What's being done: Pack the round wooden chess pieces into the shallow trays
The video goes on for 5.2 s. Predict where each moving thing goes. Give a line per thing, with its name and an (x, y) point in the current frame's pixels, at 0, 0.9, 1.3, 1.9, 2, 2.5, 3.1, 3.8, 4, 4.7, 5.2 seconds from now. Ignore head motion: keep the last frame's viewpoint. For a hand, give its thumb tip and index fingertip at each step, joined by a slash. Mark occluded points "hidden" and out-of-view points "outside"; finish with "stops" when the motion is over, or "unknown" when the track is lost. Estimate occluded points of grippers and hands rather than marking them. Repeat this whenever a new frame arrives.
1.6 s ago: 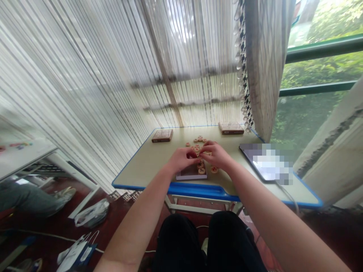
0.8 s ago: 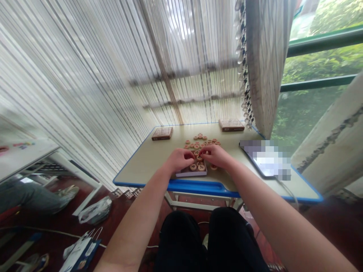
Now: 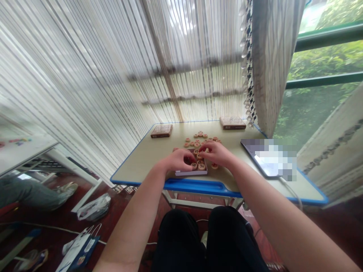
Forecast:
round wooden chess piece: (193, 165) (197, 161) (197, 161) hidden hidden hidden (194, 156) (198, 149) (198, 148) (199, 150) (200, 151)
left hand: (192, 168)/(197, 164) (197, 161)/(200, 160) (197, 163)/(199, 162) (195, 157)/(195, 154) (195, 157)/(195, 154) (195, 155)/(195, 152) (192, 158)/(195, 155) (199, 152)/(199, 148) (197, 150)/(199, 148) (198, 153)/(199, 151) (188, 140)/(191, 138)
right hand: (202, 153)/(199, 153) (204, 151)/(201, 151) (204, 161)/(201, 162) (205, 158)/(200, 158) (204, 159)/(200, 159) (210, 144)/(206, 145) (212, 140)/(211, 139) (215, 138)/(213, 138) (215, 138)/(214, 138) (219, 136)/(217, 137) (224, 137)/(222, 134)

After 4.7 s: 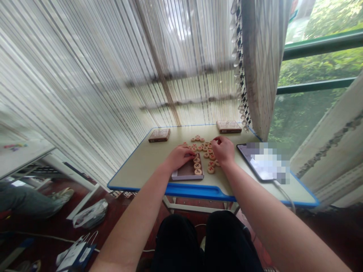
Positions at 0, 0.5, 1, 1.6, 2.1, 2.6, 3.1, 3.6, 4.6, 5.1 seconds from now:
round wooden chess piece: hidden hidden hidden (208, 145) (184, 158) (187, 159) (190, 158) stops
left hand: (194, 158)/(196, 155) (184, 145)/(188, 143) (182, 144)/(183, 141) (180, 146)/(182, 144) (179, 146)/(181, 143) (184, 149)/(185, 147) (188, 161)/(190, 158) (189, 160)/(191, 157) (188, 159)/(191, 154) (185, 151)/(185, 150)
right hand: (215, 141)/(213, 141) (220, 141)/(218, 139) (207, 146)/(205, 146) (208, 145)/(208, 144) (184, 162)/(183, 160) (190, 149)/(190, 149) (195, 153)/(194, 152) (196, 151)/(195, 151) (204, 151)/(205, 149) (204, 150)/(204, 147)

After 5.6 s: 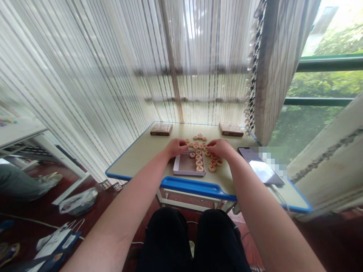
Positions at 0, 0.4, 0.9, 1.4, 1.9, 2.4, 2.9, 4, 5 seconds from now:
right hand: (209, 149)/(207, 147) (204, 150)/(207, 147) (204, 147)/(204, 144) (212, 149)/(210, 145) (205, 147)/(205, 145) (206, 145)/(204, 141) (205, 147)/(206, 144) (192, 153)/(191, 149) (192, 152)/(192, 150)

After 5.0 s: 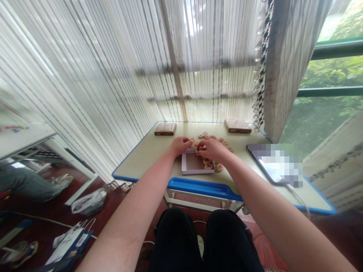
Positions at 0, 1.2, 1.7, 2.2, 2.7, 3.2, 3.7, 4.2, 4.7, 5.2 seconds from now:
round wooden chess piece: hidden (204, 136) (210, 137) (206, 140) (202, 141) (200, 140) (199, 141) (200, 139) (200, 141) (194, 158)
left hand: (193, 141)/(192, 144) (190, 134)/(190, 140) (193, 137)/(191, 140) (200, 142)/(198, 141) (201, 141)/(201, 140) (200, 139)/(200, 140) (199, 139)/(199, 138) (197, 136)/(198, 138) (199, 139)/(199, 141) (186, 132)/(186, 136)
right hand: (198, 152)/(198, 149) (204, 133)/(205, 131) (212, 138)/(208, 137) (208, 139)/(208, 139) (203, 142)/(204, 141) (201, 142)/(204, 141) (200, 143)/(203, 142) (201, 143)/(201, 138) (201, 145)/(201, 139) (194, 160)/(196, 156)

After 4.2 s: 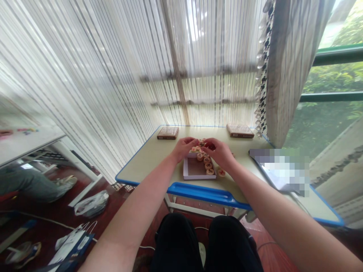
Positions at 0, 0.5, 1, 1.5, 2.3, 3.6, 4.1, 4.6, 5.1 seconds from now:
round wooden chess piece: (201, 144) (202, 146) (195, 163) (195, 166) (201, 161) stops
round wooden chess piece: hidden hidden hidden hidden hidden hidden hidden (215, 148) (199, 154)
left hand: (199, 141)/(199, 143) (201, 144)/(201, 146) (188, 137)/(188, 140) (191, 139)/(188, 143) (189, 138)/(187, 138) (195, 144)/(194, 148) unknown
right hand: (202, 148)/(203, 143) (202, 151)/(202, 144) (196, 165)/(197, 162) (194, 168)/(194, 167) (199, 163)/(200, 162) (222, 153)/(219, 149) (220, 151)/(218, 148) (215, 150)/(214, 147) (201, 157)/(198, 153)

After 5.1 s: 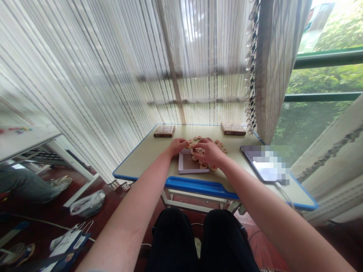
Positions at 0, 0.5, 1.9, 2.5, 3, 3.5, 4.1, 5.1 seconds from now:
round wooden chess piece: hidden hidden (211, 154) (200, 155) (188, 163) (189, 166) (194, 163) (196, 162)
right hand: (195, 153)/(193, 149) (195, 157)/(193, 155) (209, 155)/(211, 153) (198, 157)/(201, 154) (186, 166)/(193, 164) (191, 165)/(189, 166) (194, 163)/(193, 163) (213, 151)/(211, 151)

